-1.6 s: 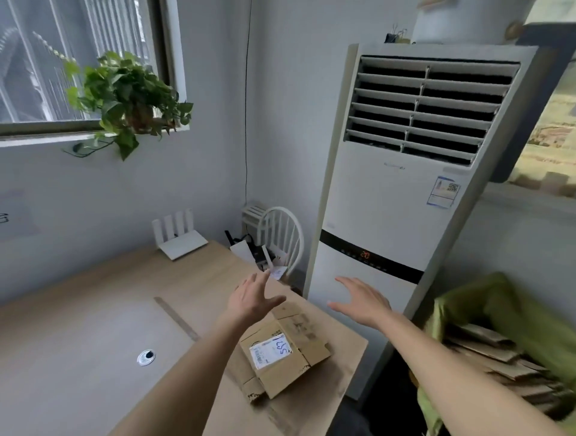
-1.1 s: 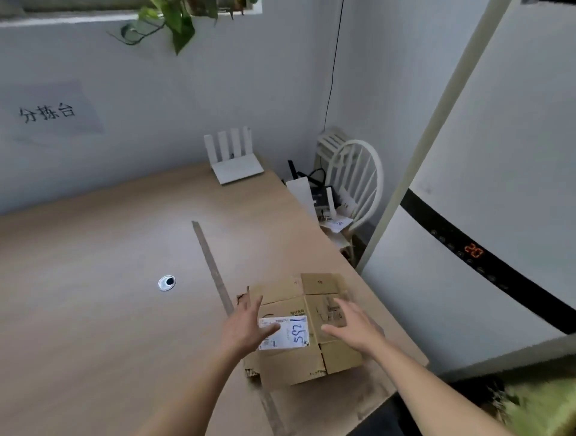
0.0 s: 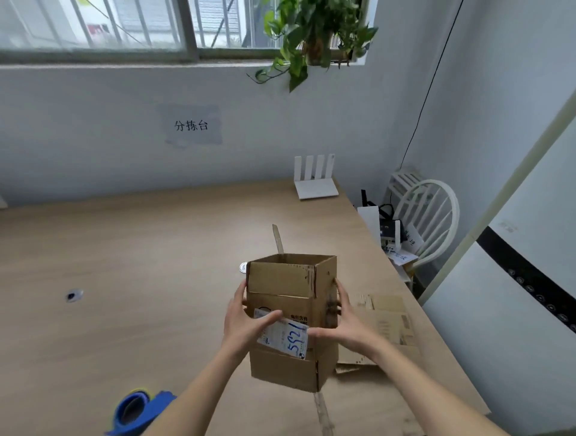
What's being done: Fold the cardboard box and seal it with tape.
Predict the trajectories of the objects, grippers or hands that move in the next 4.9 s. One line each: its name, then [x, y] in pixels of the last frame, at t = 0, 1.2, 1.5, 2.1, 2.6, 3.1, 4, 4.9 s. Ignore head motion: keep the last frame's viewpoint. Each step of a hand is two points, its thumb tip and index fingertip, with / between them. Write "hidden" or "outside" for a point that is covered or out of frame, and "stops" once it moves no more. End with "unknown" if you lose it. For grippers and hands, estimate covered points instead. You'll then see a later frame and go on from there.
small brown cardboard box with white label: [292, 321] [237, 377] [240, 374] [241, 368] [245, 369] [246, 370] [240, 372] [240, 371]
blue tape dispenser: [140, 414] [140, 414] [140, 414] [140, 414] [140, 414] [140, 414] [140, 414] [176, 356]
left hand: [285, 313]/[252, 280] [226, 396]/[219, 366] [232, 400]/[221, 364] [236, 394]/[223, 362] [231, 374]/[204, 331] [228, 371]/[217, 346] [194, 389]/[180, 361] [186, 360]/[183, 331]
right hand: [305, 333]/[334, 276] [261, 387]/[269, 344] [252, 393]/[266, 328] [241, 367]/[257, 317] [261, 371]/[270, 322] [260, 368]/[267, 338] [252, 365]/[251, 343] [251, 362]/[248, 341]

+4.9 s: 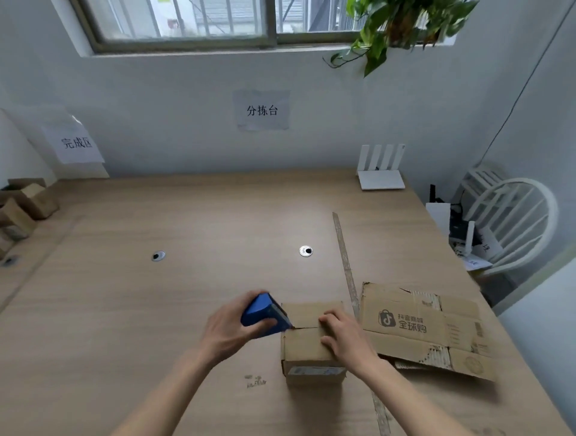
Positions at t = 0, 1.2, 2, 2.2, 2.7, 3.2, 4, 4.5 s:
small brown cardboard box with white label: [313, 342] [319, 346] [319, 346] [319, 346] [319, 346] [319, 346] [307, 339] [299, 338]
blue tape dispenser: [264, 315] [317, 327] [314, 325] [314, 325] [316, 325] [305, 327] [235, 331] [237, 333]
left hand: [272, 319]/[269, 294] [337, 328]/[322, 305] [327, 322]/[310, 314] [327, 322]/[313, 313] [328, 322]/[318, 310] [318, 323]/[303, 319] [256, 324]/[227, 328] [257, 330]/[228, 328]
right hand: [322, 336]/[320, 317] [348, 326]/[348, 332] [353, 336]/[351, 345] [350, 337]/[348, 347] [346, 337]/[345, 337] [336, 331]/[344, 339] [336, 327]/[330, 312] [296, 326]/[297, 306]

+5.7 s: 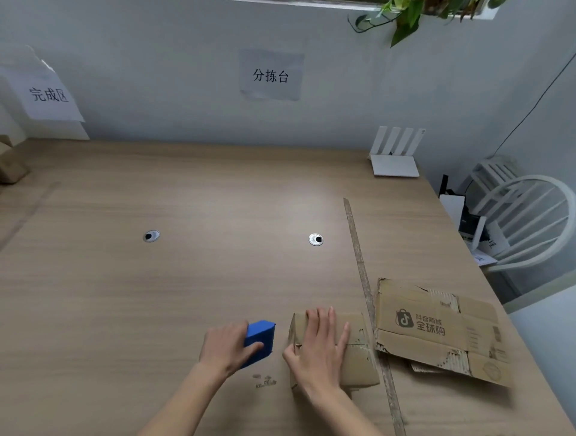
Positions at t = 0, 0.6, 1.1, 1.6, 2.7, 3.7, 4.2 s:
small brown cardboard box with white label: [333, 352] [346, 346] [336, 325] [326, 317] stops
blue tape dispenser: [250, 343] [240, 361] [238, 366] [238, 366] [213, 295] [265, 322] [266, 330]
left hand: [260, 340]/[243, 336] [252, 380]/[246, 358] [322, 351]/[313, 308] [291, 347]/[278, 313] [231, 309]/[227, 271] [289, 318]/[283, 309] [290, 325]/[283, 318]
right hand: [291, 345]/[308, 313] [335, 386]/[347, 325] [337, 357]/[345, 314] [324, 338]/[335, 298] [246, 286]/[242, 281] [379, 332]/[381, 341] [375, 333]/[378, 344]

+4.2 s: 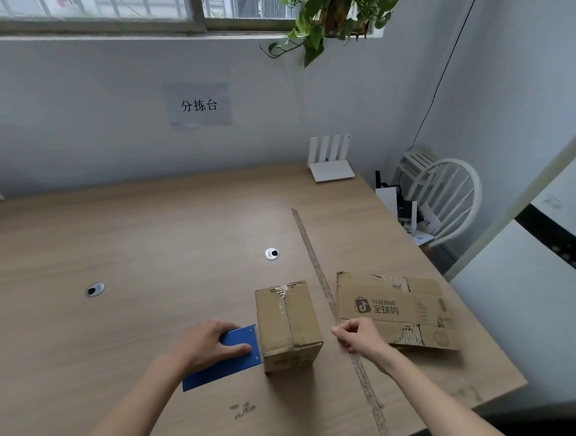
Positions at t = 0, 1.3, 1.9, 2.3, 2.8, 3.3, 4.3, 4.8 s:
blue tape dispenser: [225, 357] [209, 359] [220, 369] [201, 384] [193, 393] [193, 393] [202, 377] [176, 287]
left hand: [250, 345]/[244, 340] [235, 352]/[216, 346] [236, 361]/[222, 354] [220, 387]/[213, 359] [280, 331]/[274, 304] [278, 341]/[271, 316] [219, 381]/[213, 354] [199, 283]/[197, 254]
right hand: [332, 330]/[338, 340] [262, 342]/[300, 302] [256, 351]/[296, 304] [294, 371]/[291, 310] [314, 342]/[310, 318] [296, 347]/[290, 311] [272, 337]/[268, 305] [223, 263]/[215, 252]

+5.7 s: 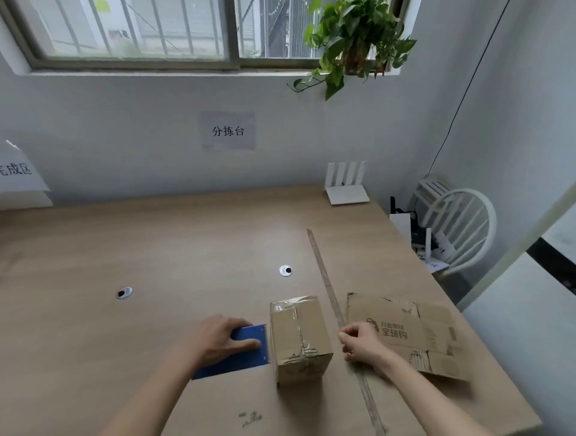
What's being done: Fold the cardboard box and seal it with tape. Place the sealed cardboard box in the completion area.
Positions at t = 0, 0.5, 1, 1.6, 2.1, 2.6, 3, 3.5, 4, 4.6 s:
small brown cardboard box with white label: [300, 340] [300, 340] [300, 340] [297, 336] [296, 337] [298, 335] [297, 335] [301, 326] [296, 226] [251, 210]
blue tape dispenser: [235, 352] [252, 356] [262, 355] [252, 354] [244, 360] [240, 361] [233, 355] [253, 332] [253, 332] hidden
left hand: [257, 340]/[253, 328] [268, 348]/[260, 339] [274, 352]/[267, 343] [267, 354]/[262, 341] [263, 360]/[248, 356] [257, 369]/[246, 356] [249, 368]/[241, 348] [277, 299]/[284, 306] [271, 232]/[264, 227] [249, 225]/[209, 192]
right hand: [342, 339]/[341, 342] [342, 341]/[343, 342] [332, 346]/[331, 348] [282, 350]/[306, 313] [278, 352]/[304, 314] [270, 351]/[302, 315] [278, 345]/[300, 313] [306, 321]/[315, 305] [307, 242]/[328, 206] [270, 230]/[275, 185]

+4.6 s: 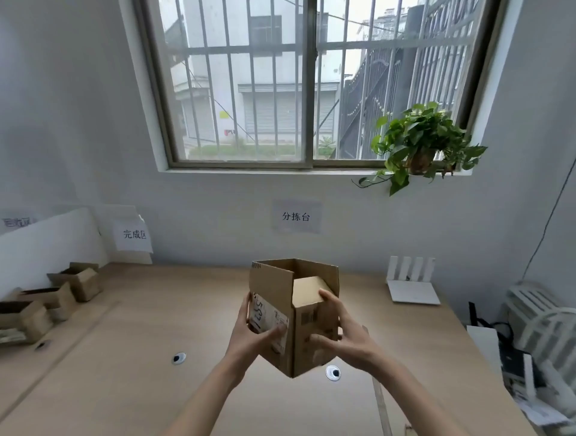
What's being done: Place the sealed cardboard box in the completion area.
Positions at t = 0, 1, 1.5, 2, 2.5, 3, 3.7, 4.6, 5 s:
small brown cardboard box with white label: [293, 315] outside outside outside outside outside outside hidden hidden
left hand: [289, 330]/[261, 290] outside outside outside outside outside outside outside/[313, 413] outside
right hand: [310, 337]/[320, 290] outside outside outside outside outside outside/[11, 294] outside outside

